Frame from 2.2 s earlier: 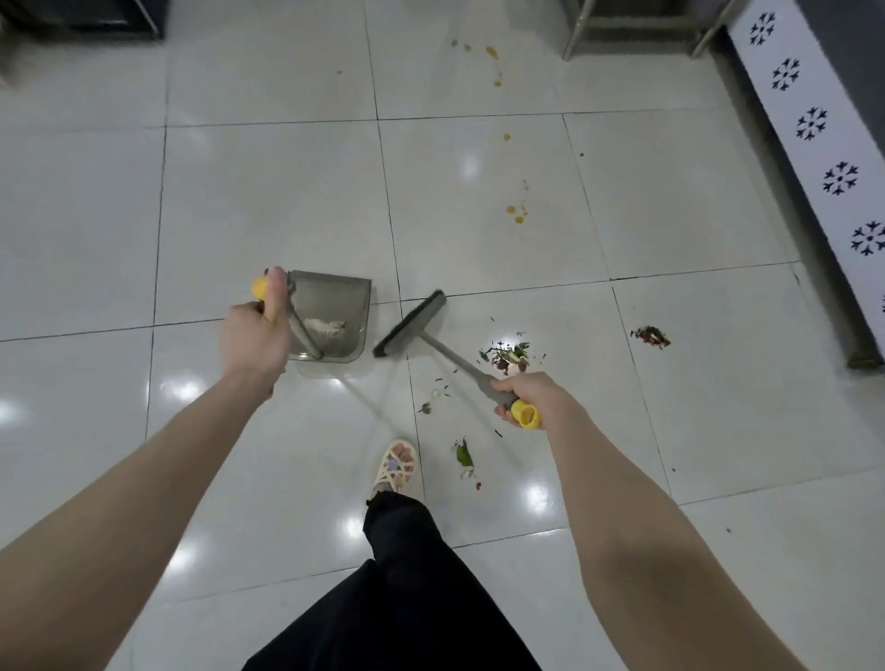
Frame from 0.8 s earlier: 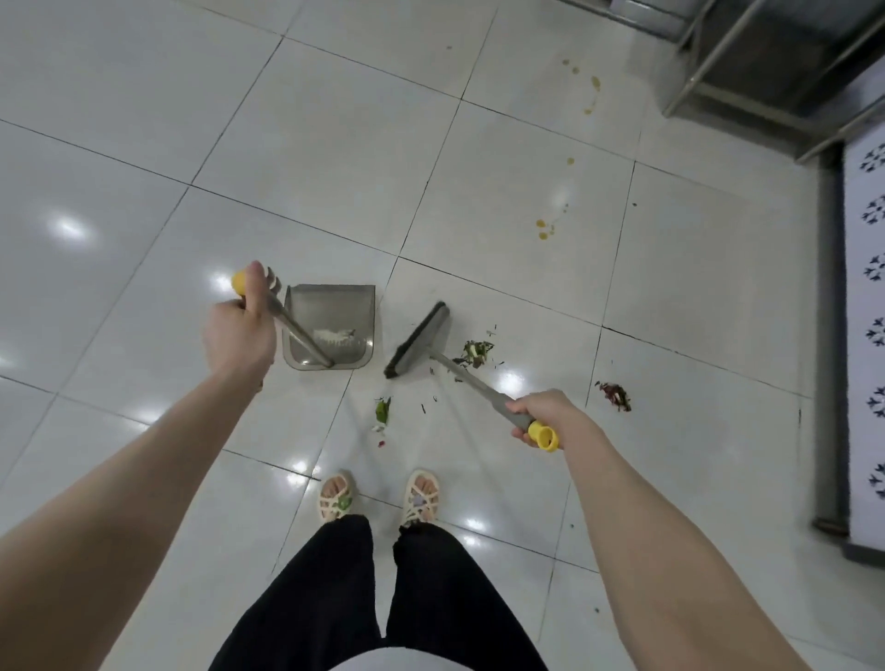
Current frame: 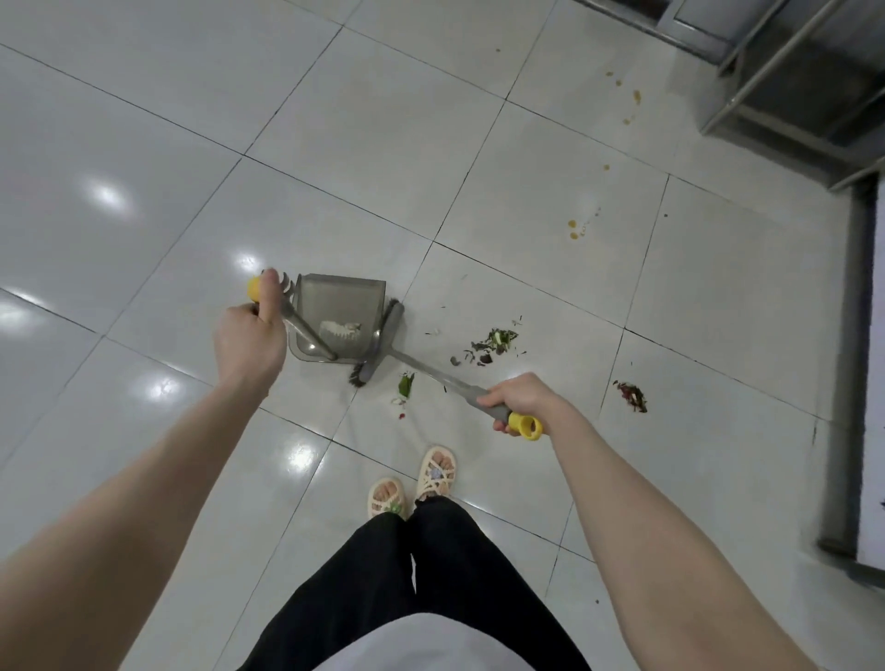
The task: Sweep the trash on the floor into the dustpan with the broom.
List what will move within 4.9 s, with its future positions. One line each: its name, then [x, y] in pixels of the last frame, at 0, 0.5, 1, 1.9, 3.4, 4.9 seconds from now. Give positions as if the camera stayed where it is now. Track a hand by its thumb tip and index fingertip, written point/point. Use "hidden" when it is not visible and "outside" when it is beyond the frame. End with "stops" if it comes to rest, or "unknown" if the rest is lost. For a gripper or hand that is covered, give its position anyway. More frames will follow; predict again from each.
gray long-handled dustpan: [333, 318] [371, 375] [567, 390] [526, 309] [507, 187] [498, 178]
gray broom with yellow tip: [425, 369] [457, 407] [623, 393] [567, 322] [548, 254] [540, 245]
left hand: [270, 265]/[281, 331] [323, 333]/[329, 389] [504, 348]/[520, 402] [486, 254]/[482, 314] [493, 131]/[478, 183] [482, 111]/[471, 172]
right hand: [476, 404]/[483, 403] [512, 433]/[515, 427] [692, 415]/[688, 409] [598, 345]/[604, 345] [584, 288]/[591, 294] [574, 274]/[583, 280]

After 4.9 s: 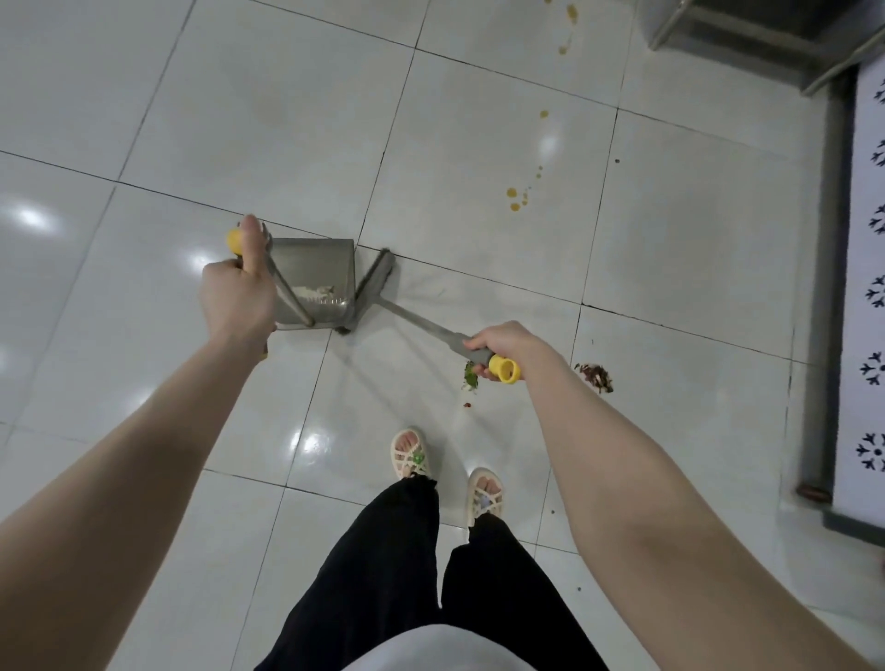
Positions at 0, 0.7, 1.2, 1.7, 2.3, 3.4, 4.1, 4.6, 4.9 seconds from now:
gray long-handled dustpan: [308, 285] [400, 322] [425, 332] [554, 420] [544, 570] [685, 503] [675, 424] [659, 416] [652, 417]
gray broom with yellow tip: [413, 318] [526, 360] [513, 365] [657, 412] [617, 489] [709, 417] [770, 427] [820, 477] [776, 469]
left hand: [249, 211]/[270, 283] [323, 241]/[344, 303] [396, 276]/[387, 331] [491, 386]/[491, 436] [466, 582]/[492, 606] [624, 502]/[640, 539] [677, 360]/[615, 399] [628, 338]/[585, 394] [615, 338]/[584, 396]
right hand: [461, 347]/[472, 354] [595, 395]/[600, 399] [571, 395]/[578, 399] [722, 433]/[728, 436] [694, 501]/[686, 486] [782, 418]/[767, 402] [883, 473]/[874, 467] [841, 519]/[848, 517] [765, 505]/[766, 496]

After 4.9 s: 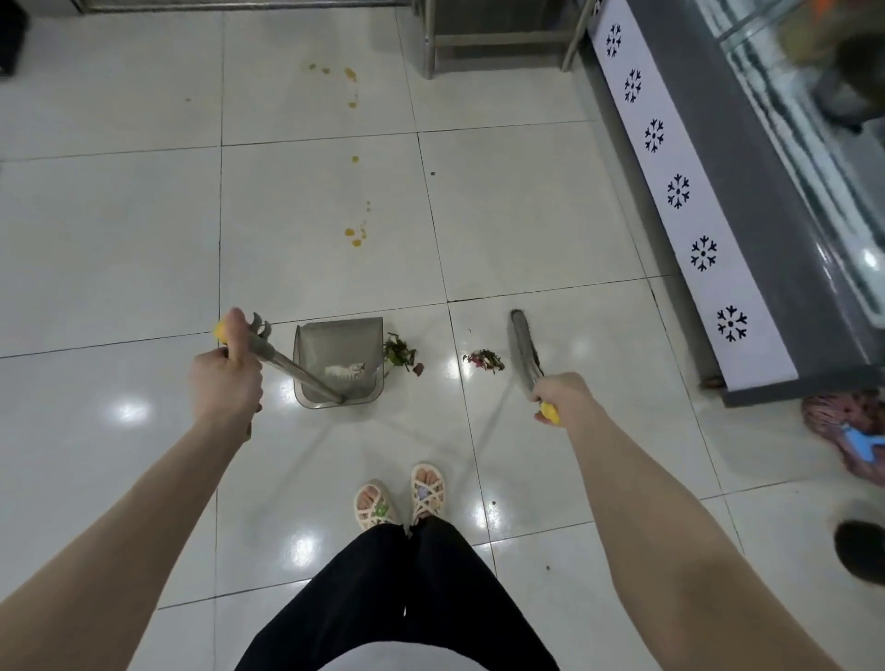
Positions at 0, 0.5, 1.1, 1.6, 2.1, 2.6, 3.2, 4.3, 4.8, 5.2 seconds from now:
gray long-handled dustpan: [336, 362] [283, 356] [137, 345] [134, 343] [157, 338] [147, 342] [144, 348] [180, 351] [360, 406] [352, 497]
gray broom with yellow tip: [532, 367] [483, 361] [334, 372] [327, 367] [353, 360] [320, 369] [303, 373] [387, 407] [548, 506] [548, 632]
pile of green and red vegetable scraps: [401, 354] [401, 354] [356, 352] [332, 346] [287, 345] [287, 345] [272, 351] [397, 360] stops
clump of dark red scraps: [484, 360] [479, 359] [398, 362] [396, 357] hidden hidden hidden hidden hidden hidden
left hand: [234, 307]/[259, 369] [179, 305]/[210, 359] [61, 282]/[80, 343] [72, 289]/[88, 353] [104, 302]/[88, 356] [110, 316]/[90, 370] [111, 321]/[86, 377] [145, 298]/[127, 362] [314, 352]/[307, 411] [292, 434]/[288, 490]
right hand: [534, 401]/[537, 394] [465, 390]/[469, 385] [338, 421]/[339, 415] [316, 404]/[321, 398] [347, 401]/[346, 394] [329, 419]/[331, 414] [307, 424]/[308, 417] [387, 452]/[387, 449] [547, 554]/[550, 552] outside

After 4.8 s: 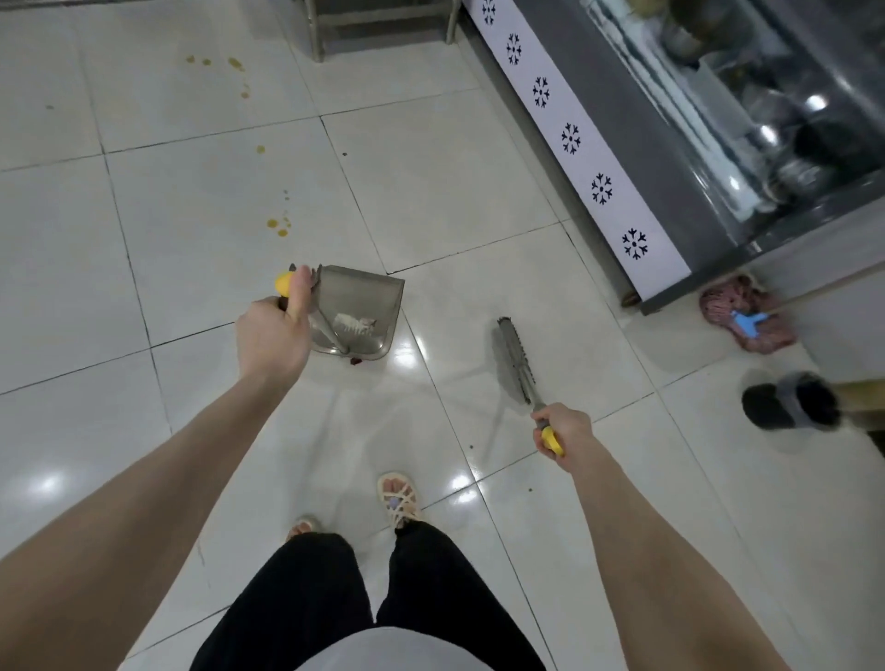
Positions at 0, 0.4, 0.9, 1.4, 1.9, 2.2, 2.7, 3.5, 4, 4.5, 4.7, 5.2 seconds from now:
gray long-handled dustpan: [353, 313] [366, 384] [209, 489] [89, 460] [58, 363] [50, 347] outside outside outside outside outside outside
gray broom with yellow tip: [527, 383] [548, 482] [401, 518] [335, 422] [286, 335] [270, 315] [256, 328] [160, 357] [180, 370] [164, 372] [142, 363] [61, 373]
pile of green and red vegetable scraps: [354, 342] [354, 342] [354, 342] [354, 342] [354, 342] [354, 342] [354, 342] [354, 342] [354, 342] [354, 342] [109, 333] [46, 328]
left hand: [302, 263]/[303, 330] [301, 332]/[305, 394] [105, 453]/[133, 514] outside/[21, 493] outside outside outside outside outside outside outside outside
right hand: [534, 423]/[537, 417] [544, 520]/[549, 517] [390, 555]/[394, 548] [343, 462]/[341, 456] [288, 373]/[288, 366] [278, 349]/[276, 342] [253, 377]/[256, 373] [168, 416]/[158, 409] [179, 422]/[182, 416] [160, 422]/[164, 417] [132, 412]/[136, 410] [28, 441]/[48, 436]

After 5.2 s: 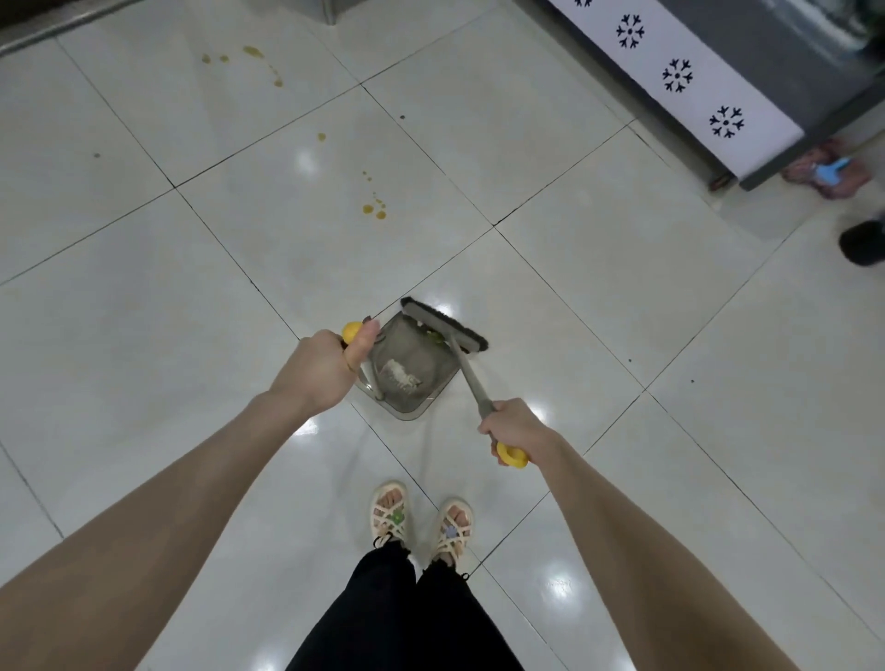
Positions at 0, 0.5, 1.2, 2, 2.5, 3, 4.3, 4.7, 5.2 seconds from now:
gray long-handled dustpan: [405, 367] [395, 397] [374, 431] [359, 450] [358, 466] [368, 522] [320, 602] [315, 619] [308, 628]
gray broom with yellow tip: [466, 367] [481, 359] [458, 388] [435, 381] [421, 426] [444, 426] [398, 484] [396, 527] [384, 555]
pile of green and red vegetable scraps: [431, 332] [403, 392] [378, 426] [361, 444] [359, 457] [370, 516] [319, 597] [315, 616] [309, 620]
left hand: [376, 319]/[334, 368] [363, 356]/[319, 412] [338, 398]/[296, 456] [321, 429]/[285, 492] [318, 427]/[287, 495] [310, 514]/[281, 589] [271, 559]/[235, 634] [272, 574]/[231, 651] [270, 579]/[227, 658]
right hand: [486, 428]/[482, 423] [510, 410]/[513, 410] [496, 433]/[495, 431] [476, 424]/[476, 421] [476, 459]/[472, 456] [491, 463]/[489, 459] [437, 537]/[434, 528] [456, 587]/[448, 572] [439, 608]/[433, 590]

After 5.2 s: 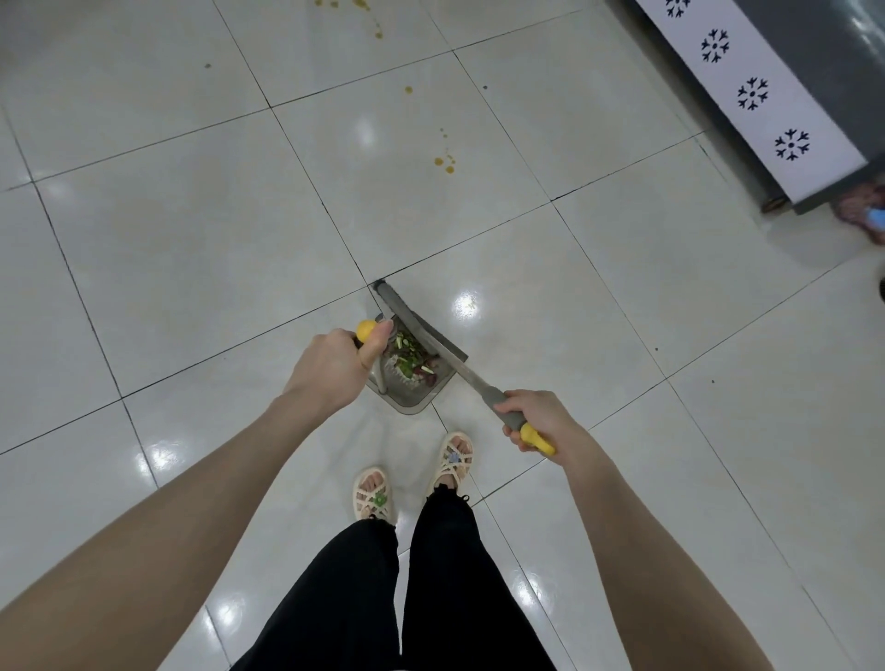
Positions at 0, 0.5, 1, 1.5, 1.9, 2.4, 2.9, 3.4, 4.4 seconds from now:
gray long-handled dustpan: [411, 364] [390, 377] [385, 385] [382, 399] [383, 355] [339, 309] [337, 283] [563, 216] outside
gray broom with yellow tip: [456, 364] [452, 358] [454, 359] [447, 382] [474, 342] [452, 301] [446, 271] [632, 236] outside
pile of green and red vegetable scraps: [412, 358] [391, 376] [386, 383] [384, 396] [383, 352] [341, 305] [339, 279] [567, 215] outside
left hand: [389, 318]/[347, 367] [365, 339]/[323, 388] [365, 345]/[320, 393] [357, 342]/[318, 394] [354, 291]/[309, 346] [298, 226]/[252, 297] [298, 190]/[249, 267] [559, 122]/[497, 184] outside
right hand: [497, 409]/[491, 402] [483, 405]/[480, 399] [486, 407]/[482, 401] [486, 426]/[487, 422] [509, 392]/[509, 386] [489, 352]/[493, 345] [484, 324]/[490, 321] [656, 288]/[656, 287] outside

